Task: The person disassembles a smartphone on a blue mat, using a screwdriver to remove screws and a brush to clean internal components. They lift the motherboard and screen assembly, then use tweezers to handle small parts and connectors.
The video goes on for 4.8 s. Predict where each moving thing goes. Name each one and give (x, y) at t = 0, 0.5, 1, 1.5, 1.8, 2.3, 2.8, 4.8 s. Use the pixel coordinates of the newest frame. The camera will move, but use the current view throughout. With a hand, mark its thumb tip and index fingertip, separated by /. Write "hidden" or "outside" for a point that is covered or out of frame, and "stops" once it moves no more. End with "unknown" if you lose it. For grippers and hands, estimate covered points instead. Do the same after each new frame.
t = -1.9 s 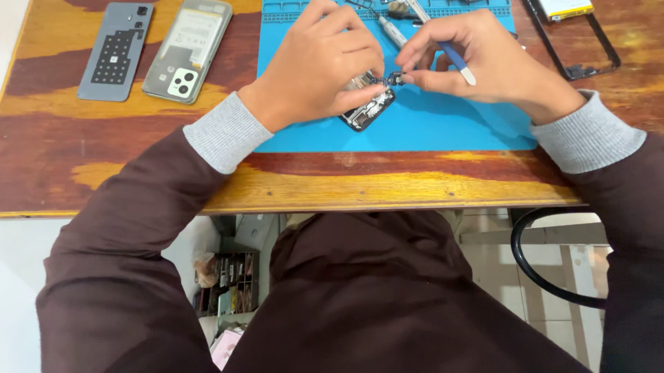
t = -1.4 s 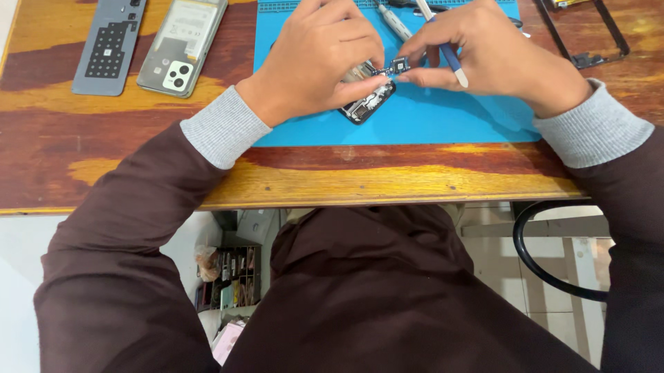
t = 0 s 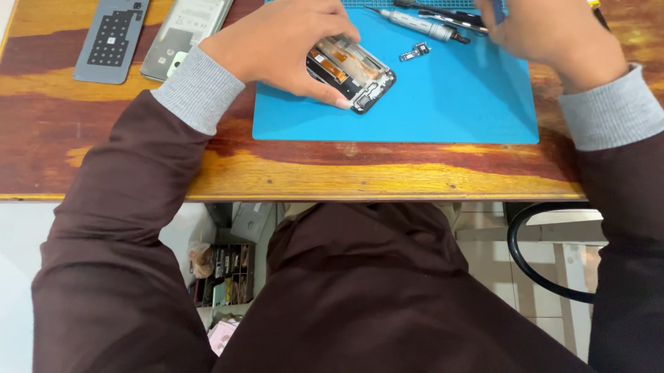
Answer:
opened smartphone chassis: (342, 68) (341, 85) (339, 81) (334, 75) (332, 72) (333, 77) (331, 78) (327, 72)
blue-handled tweezers: hidden (501, 11) (542, 1) (464, 27) (465, 18) (435, 60) (461, 32) (459, 27)
black cleaning brush: (446, 11) (449, 12) (444, 28) (437, 45) (437, 41) (412, 83) (430, 58) (423, 34)
left hand: (341, 106)/(353, 39) (351, 114)/(362, 48) (357, 106)/(383, 62) (356, 108)/(376, 60) (353, 109)/(375, 36) (329, 121)/(381, 61) (330, 124)/(373, 79) (296, 94)/(315, 29)

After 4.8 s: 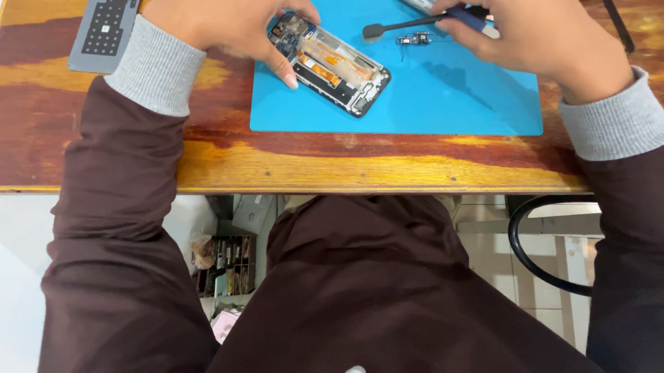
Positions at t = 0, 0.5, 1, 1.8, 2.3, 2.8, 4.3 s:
blue-handled tweezers: (465, 17) (464, 15) (463, 12) (439, 32) (471, 5) hidden (417, 70)
black cleaning brush: (427, 20) (427, 23) (427, 26) (419, 43) (445, 4) hidden (420, 39)
left hand: (296, 86)/(316, 19) (334, 114)/(348, 2) (333, 122)/(357, 22) (331, 121)/(356, 23) (333, 121)/(358, 22) (334, 118)/(357, 24) (333, 119)/(350, 25)

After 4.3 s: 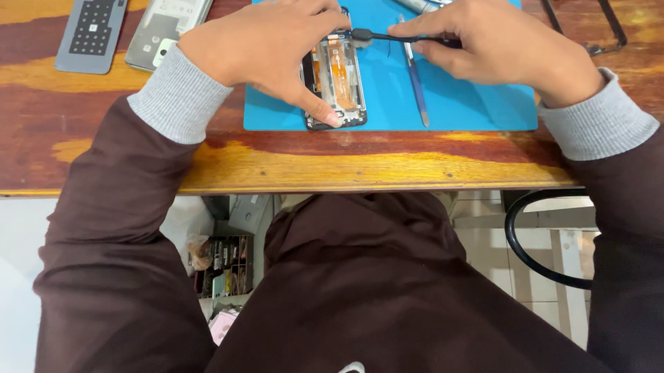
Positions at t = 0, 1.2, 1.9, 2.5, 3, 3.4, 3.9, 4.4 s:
opened smartphone chassis: (332, 68) (331, 68) (330, 67) (330, 67) (328, 68) (327, 70) (320, 73) (320, 77)
black cleaning brush: (415, 38) (423, 73) (420, 70) (421, 78) (418, 73) (418, 58) (402, 53) (397, 66)
left hand: (329, 118)/(345, 24) (328, 120)/(343, 23) (329, 119)/(342, 24) (329, 118)/(343, 23) (328, 119)/(341, 24) (334, 112)/(333, 29) (327, 112)/(304, 31) (325, 118)/(300, 27)
right hand: (421, 51)/(398, 31) (434, 86)/(413, 74) (432, 88)/(409, 75) (434, 89)/(412, 76) (429, 87)/(407, 75) (429, 64)/(406, 51) (418, 65)/(389, 42) (409, 72)/(381, 56)

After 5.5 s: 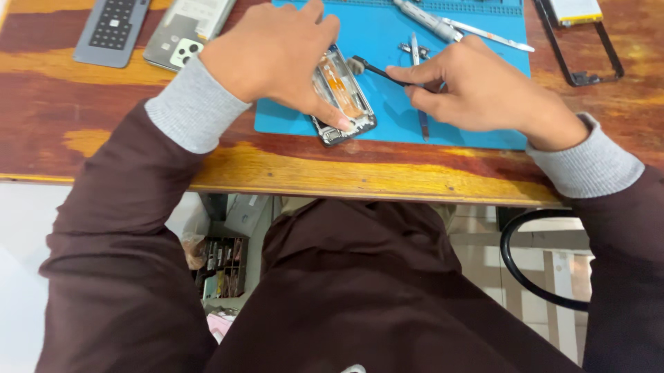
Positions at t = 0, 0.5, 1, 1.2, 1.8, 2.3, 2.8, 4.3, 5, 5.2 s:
opened smartphone chassis: (333, 89) (332, 90) (328, 93) (330, 93) (331, 94) (332, 94) (332, 92) (330, 91) (326, 83) (353, 73)
black cleaning brush: (403, 82) (381, 66) (380, 68) (382, 70) (384, 80) (387, 78) (391, 75) (390, 76) (385, 59) (384, 38)
left hand: (336, 127)/(315, 38) (336, 131)/(315, 39) (334, 131)/(313, 41) (336, 133)/(313, 45) (336, 133)/(314, 43) (335, 133)/(314, 45) (336, 133)/(313, 45) (335, 130)/(314, 40) (290, 101)/(331, 32) (330, 100)/(327, 20)
right hand: (417, 92)/(390, 72) (392, 81)/(374, 57) (388, 80)/(368, 58) (393, 84)/(374, 60) (392, 94)/(376, 72) (393, 88)/(370, 66) (398, 88)/(375, 65) (397, 87)/(374, 62) (393, 72)/(376, 41) (395, 54)/(393, 33)

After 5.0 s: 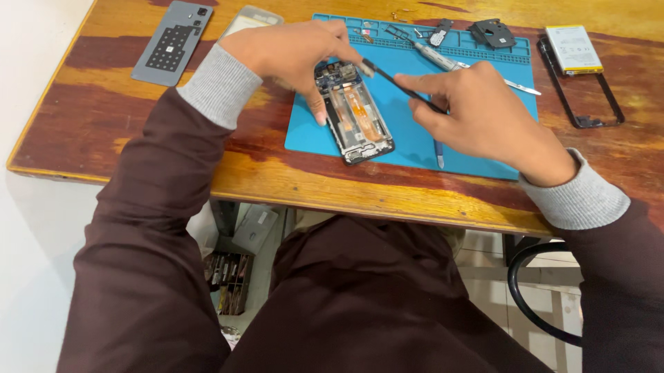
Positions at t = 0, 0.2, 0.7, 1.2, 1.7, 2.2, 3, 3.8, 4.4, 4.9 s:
opened smartphone chassis: (352, 110) (377, 103) (368, 99) (369, 95) (365, 100) (370, 78) (369, 90) (390, 84) (391, 86) (392, 91)
black cleaning brush: (410, 92) (410, 74) (441, 96) (436, 99) (430, 103) (440, 81) (434, 94) (428, 85) (428, 87) (429, 91)
left hand: (318, 123)/(360, 66) (355, 126)/(358, 55) (321, 132)/(333, 67) (318, 128)/(341, 64) (313, 130)/(338, 67) (324, 141)/(344, 80) (331, 125)/(337, 68) (349, 117)/(351, 64) (348, 116)/(362, 62) (339, 123)/(360, 69)
right hand: (417, 104)/(403, 77) (419, 89)/(418, 70) (457, 102)/(449, 91) (452, 104)/(445, 92) (449, 109)/(443, 98) (450, 84)/(452, 78) (445, 99)/(444, 89) (441, 90)/(447, 78) (442, 92)/(445, 82) (441, 99)/(435, 88)

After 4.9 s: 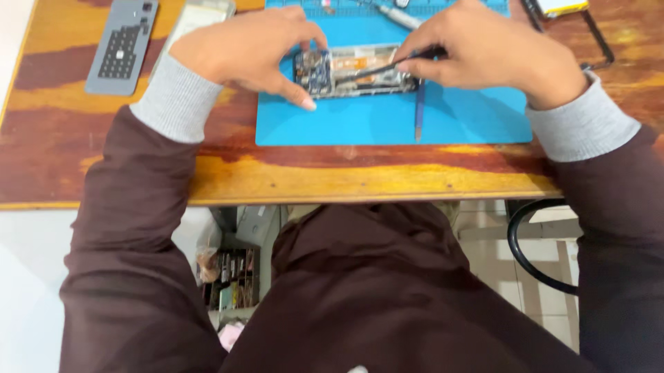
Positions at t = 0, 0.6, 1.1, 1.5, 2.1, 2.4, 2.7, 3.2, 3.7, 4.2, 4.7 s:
opened smartphone chassis: (356, 70) (351, 87) stops
black cleaning brush: (394, 65) (381, 71) (381, 83) (373, 93) (413, 87) (406, 88) (418, 82) (409, 75) (397, 91) (448, 73) (444, 42)
left hand: (306, 112)/(319, 50) (301, 124)/(316, 61) stops
right hand: (408, 72)/(400, 61) (396, 75)/(390, 67) (392, 90)/(389, 77) (385, 100)/(388, 88) (423, 95)/(428, 85) (416, 96)/(422, 84) (426, 90)/(431, 81) (418, 84)/(424, 70) (406, 92)/(417, 84) (459, 71)/(484, 60) (450, 45)/(469, 42)

